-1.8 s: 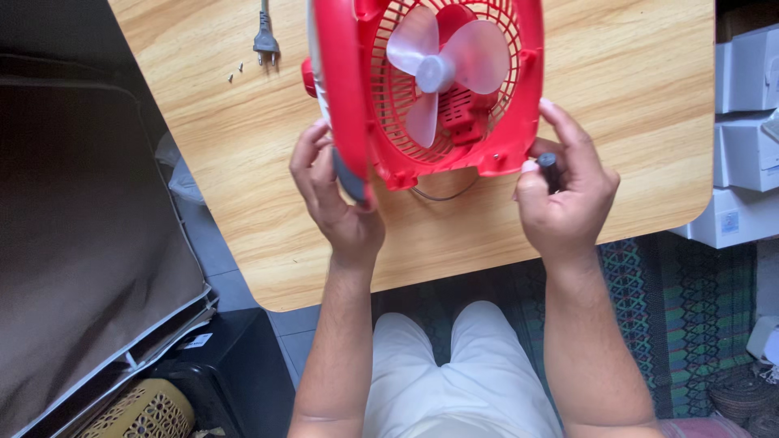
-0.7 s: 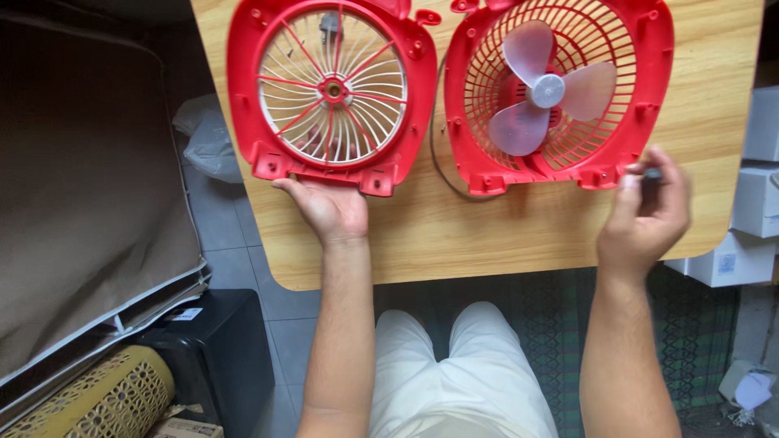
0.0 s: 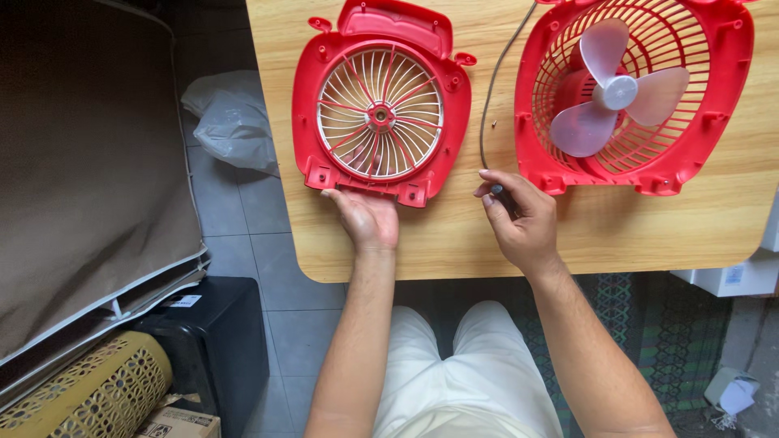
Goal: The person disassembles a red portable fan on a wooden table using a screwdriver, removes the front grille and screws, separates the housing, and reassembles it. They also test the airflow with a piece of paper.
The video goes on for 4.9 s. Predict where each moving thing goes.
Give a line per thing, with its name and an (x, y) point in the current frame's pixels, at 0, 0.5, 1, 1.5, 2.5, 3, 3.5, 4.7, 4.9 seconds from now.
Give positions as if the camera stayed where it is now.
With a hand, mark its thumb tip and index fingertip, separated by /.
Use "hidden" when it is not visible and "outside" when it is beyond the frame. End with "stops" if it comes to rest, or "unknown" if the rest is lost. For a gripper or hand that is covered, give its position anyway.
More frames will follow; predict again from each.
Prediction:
red fan rear housing with blades: (629, 91) (629, 91) (629, 91) (604, 99) outside outside outside outside outside
black-handled screwdriver: (502, 196) (525, 203) (741, 172) (685, 168) outside outside outside (592, 57) (562, 57)
left hand: (319, 191)/(344, 153) (393, 193)/(391, 183) (498, 168)/(472, 143) (499, 167)/(491, 141) (493, 112)/(486, 76) (513, 104)/(503, 79) (513, 122)/(507, 106) (526, 84)/(508, 88) (530, 88)/(511, 85)
right hand: (485, 196)/(483, 172) (510, 202)/(509, 176) (708, 161)/(743, 134) (656, 170)/(668, 144) (760, 90)/(765, 72) outside outside (586, 66)/(588, 52) (561, 61)/(559, 51)

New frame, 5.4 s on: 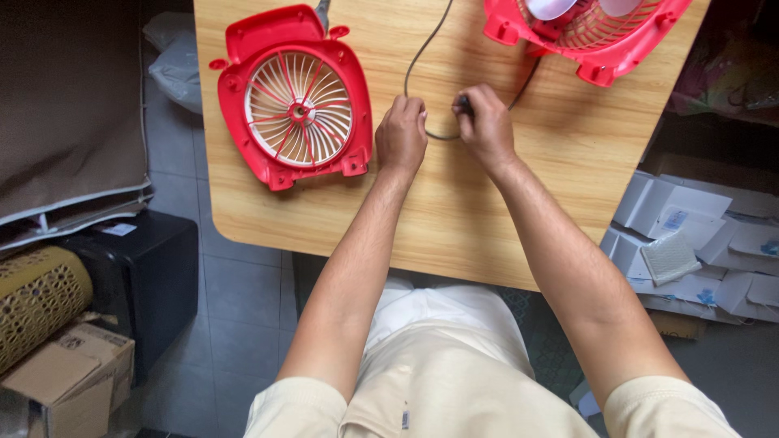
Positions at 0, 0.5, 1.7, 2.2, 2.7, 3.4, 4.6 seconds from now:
red fan front cover with white grille: (296, 103) (296, 103) (300, 104) (341, 88) (486, 97) (455, 185) (447, 174)
black-handled screwdriver: (464, 105) (431, 50) (362, 67) (441, 66) (597, 131) (438, 270) (494, 224)
left hand: (426, 112)/(422, 110) (363, 53)/(357, 49) (221, 69)/(222, 65) (227, 92)/(269, 86) (376, 152)/(396, 138) (385, 166)/(397, 160) (395, 166)/(406, 153)
right hand: (462, 108)/(461, 103) (412, 52)/(418, 50) (343, 62)/(354, 49) (421, 63)/(424, 63) (574, 112)/(582, 104) (430, 273)/(428, 257) (495, 219)/(509, 218)

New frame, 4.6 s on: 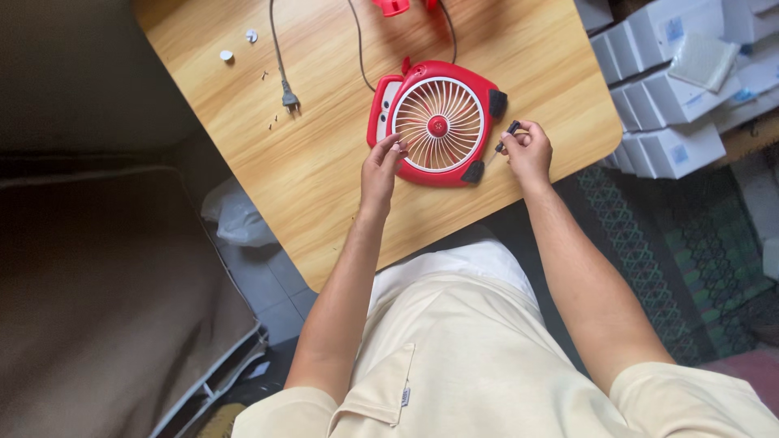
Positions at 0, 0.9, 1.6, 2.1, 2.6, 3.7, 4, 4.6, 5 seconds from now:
red fan front cover with white grille: (435, 124) (476, 133) outside outside outside outside outside outside outside
black-handled screwdriver: (505, 139) (532, 178) outside outside outside outside outside outside outside
left hand: (395, 147)/(397, 135) (402, 134)/(394, 105) (757, 277)/(763, 249) outside outside outside outside outside outside
right hand: (503, 134)/(514, 126) (525, 176)/(524, 171) outside outside outside outside outside outside outside

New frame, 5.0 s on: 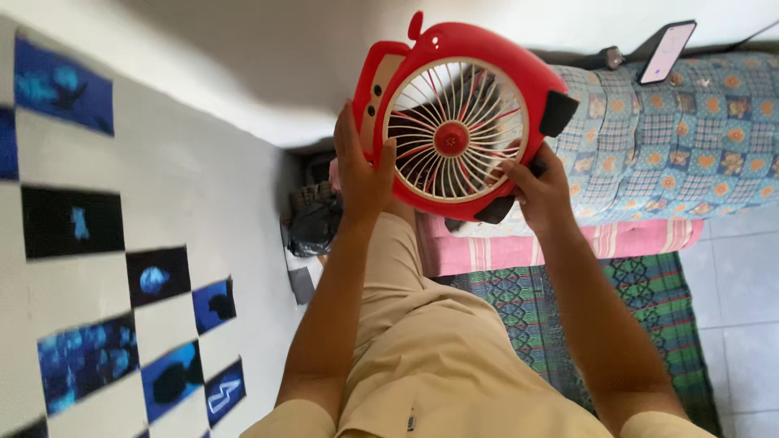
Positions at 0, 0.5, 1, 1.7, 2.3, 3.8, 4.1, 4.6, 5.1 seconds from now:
red fan front cover with white grille: (455, 128) (519, 28) outside outside outside outside (578, 7) outside outside
black-handled screwdriver: (534, 168) (612, 92) (640, 66) outside outside outside (686, 47) (660, 8) (625, 46)
left hand: (392, 138)/(349, 101) (493, 28)/outside outside outside outside outside (535, 18)/outside (593, 16)/outside (525, 14)/outside
right hand: (508, 163)/(511, 149) (575, 92)/(586, 78) (597, 69)/(606, 57) (650, 0)/outside outside (670, 3)/outside (639, 49)/(648, 25) (614, 9)/outside (584, 40)/(590, 15)

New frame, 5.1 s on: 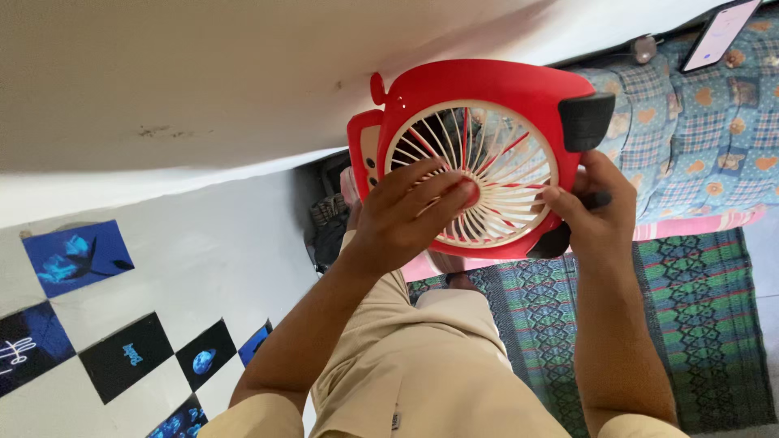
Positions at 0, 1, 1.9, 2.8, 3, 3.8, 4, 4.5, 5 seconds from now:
red fan front cover with white grille: (472, 162) (475, 170) (383, 323) outside outside outside outside outside outside
black-handled screwdriver: (595, 200) (596, 228) (488, 331) (364, 398) outside outside outside outside outside
left hand: (461, 204)/(469, 187) (464, 211)/(445, 185) (335, 365)/(317, 340) outside outside outside outside outside outside
right hand: (547, 189)/(557, 148) (537, 215)/(554, 183) (459, 332)/(451, 297) (359, 403)/(354, 401) outside outside outside outside outside

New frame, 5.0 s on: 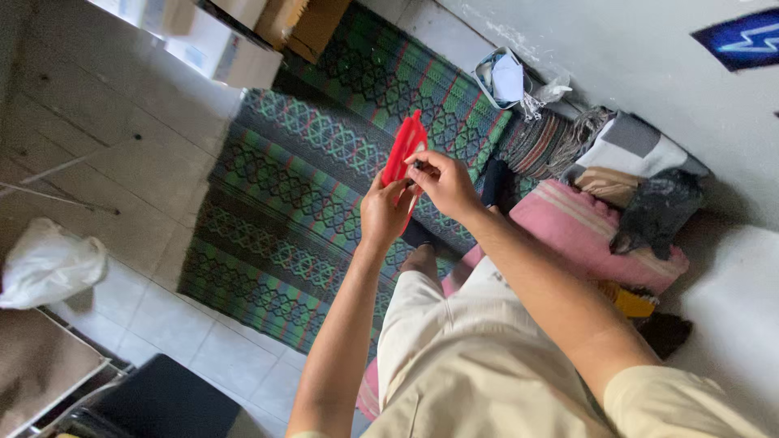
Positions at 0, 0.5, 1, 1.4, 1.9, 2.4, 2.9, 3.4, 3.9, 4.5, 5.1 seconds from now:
red fan front cover with white grille: (407, 152) (431, 120) (448, 88) (454, 93) (455, 100) (448, 109) (406, 110) (377, 96) (353, 107) (393, 115) (442, 90)
black-handled screwdriver: (417, 168) (433, 114) (452, 90) (458, 95) (460, 99) (454, 106) hidden hidden hidden (400, 117) (444, 91)
folded white paper: (506, 78) (506, 78) (506, 78) (506, 83) (506, 74) (483, 90) (441, 114) (400, 122) (385, 129) (462, 105) (488, 81)
left hand: (416, 190)/(409, 181) (438, 126)/(429, 128) (456, 98)/(448, 100) (464, 103)/(455, 105) (464, 107)/(456, 109) (454, 118)/(450, 117) (418, 130)/(420, 133) (379, 139)/(381, 141) (363, 147)/(364, 145) (404, 126)/(398, 125) (447, 98)/(441, 100)
right hand: (412, 172)/(409, 164) (486, 105)/(483, 97) (519, 91)/(510, 69) (514, 92)/(517, 86) (527, 85)/(527, 79) (508, 109)/(507, 102) (469, 125)/(467, 117) (428, 112)/(425, 104) (380, 134)/(376, 97) (480, 113)/(477, 103) (513, 78)/(504, 74)

